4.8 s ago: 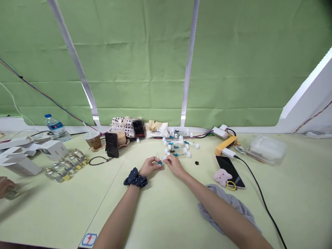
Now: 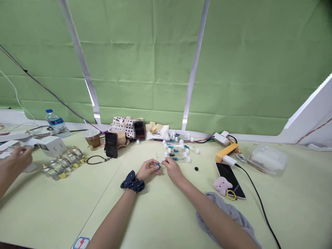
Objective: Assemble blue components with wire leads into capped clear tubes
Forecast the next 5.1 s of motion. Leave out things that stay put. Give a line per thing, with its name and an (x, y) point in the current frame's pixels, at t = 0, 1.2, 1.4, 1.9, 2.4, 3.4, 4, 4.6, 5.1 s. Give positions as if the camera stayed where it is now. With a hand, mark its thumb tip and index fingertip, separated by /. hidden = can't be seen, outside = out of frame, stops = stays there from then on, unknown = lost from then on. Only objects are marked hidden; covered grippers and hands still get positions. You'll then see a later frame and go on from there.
blue component with wire lead: (158, 165) (154, 160) (152, 159) (149, 158) (155, 163) (158, 164) (159, 165) stops
thin metal hex key: (161, 163) (164, 167) (169, 172) (169, 172) hidden hidden hidden hidden hidden
small black cap: (197, 169) (197, 169) (197, 169) (180, 166) (162, 164) (161, 164) (162, 165) (162, 165) (164, 167)
left hand: (159, 167)/(159, 165) (156, 162)/(155, 160) (152, 159)/(152, 157) (148, 157)/(149, 156) (154, 165)/(153, 162) (157, 168)/(154, 166) stops
right hand: (166, 164)/(162, 165) (167, 166)/(166, 169) (172, 164)/(172, 164) (196, 171)/(194, 169) (163, 167)/(162, 166) (163, 167)/(164, 164) (164, 164)/(164, 164) (163, 167)/(164, 164) (165, 162)/(164, 169)

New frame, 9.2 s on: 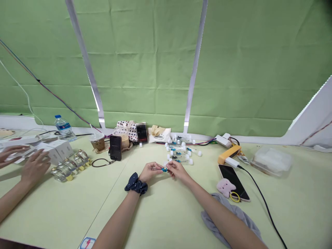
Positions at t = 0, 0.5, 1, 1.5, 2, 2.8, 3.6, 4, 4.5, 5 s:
right hand: (167, 165)/(167, 167) (166, 167)/(167, 172) (166, 166)/(167, 174) (167, 164)/(168, 174) (167, 163)/(168, 174) (166, 165)/(168, 174) (167, 164)/(168, 174) (166, 165)/(168, 175) (166, 165)/(168, 175) (166, 166)/(168, 172)

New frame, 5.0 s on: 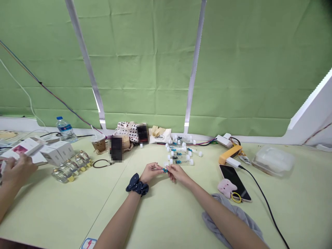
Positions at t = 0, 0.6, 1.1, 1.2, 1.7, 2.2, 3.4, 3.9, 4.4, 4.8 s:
blue component with wire lead: (165, 170) (165, 174) (166, 174) (166, 174) (166, 174) (166, 176) (164, 168) (161, 167) (154, 163) (150, 160)
clear tube with white end: (141, 146) (141, 146) (141, 146) (141, 146) (147, 149) (152, 152) hidden (161, 166) (154, 161) (149, 157)
left hand: (163, 172)/(160, 171) (165, 174)/(163, 172) (160, 170)/(160, 168) (154, 162)/(154, 160) (152, 148)/(151, 141) (153, 154)/(151, 151) (165, 170)/(163, 168) (165, 169)/(161, 169) unknown
right hand: (166, 166)/(168, 173) (164, 175)/(164, 168) (166, 177)/(163, 165) (167, 177)/(162, 168) (167, 176)/(162, 169) (165, 169)/(164, 170) (166, 170)/(162, 162) (166, 170)/(163, 164) (166, 170)/(162, 163) (170, 169)/(167, 165)

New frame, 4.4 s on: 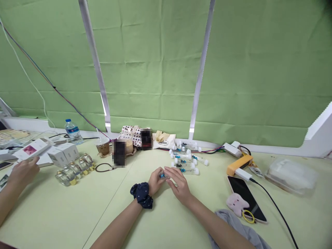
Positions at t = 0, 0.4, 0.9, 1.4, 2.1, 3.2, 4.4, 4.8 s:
blue component with wire lead: (157, 171) (153, 167) (155, 168) (165, 176) (163, 173) (164, 174) (164, 181) (163, 182)
thin metal hex key: hidden hidden hidden (184, 164) (175, 163) hidden hidden hidden
clear tube with white end: (157, 169) (152, 165) (154, 163) (167, 175) (165, 170) (167, 171) (168, 179) (167, 180)
white tube cap: (170, 172) (170, 172) (170, 172) (170, 172) (170, 172) (179, 166) (175, 174) (173, 175)
right hand: (170, 180)/(165, 172) (174, 178)/(171, 173) (177, 184)/(177, 185) (186, 166)/(184, 165) (179, 168)/(175, 162) (177, 169)/(176, 162) (172, 175)/(170, 174) (171, 177)/(168, 175)

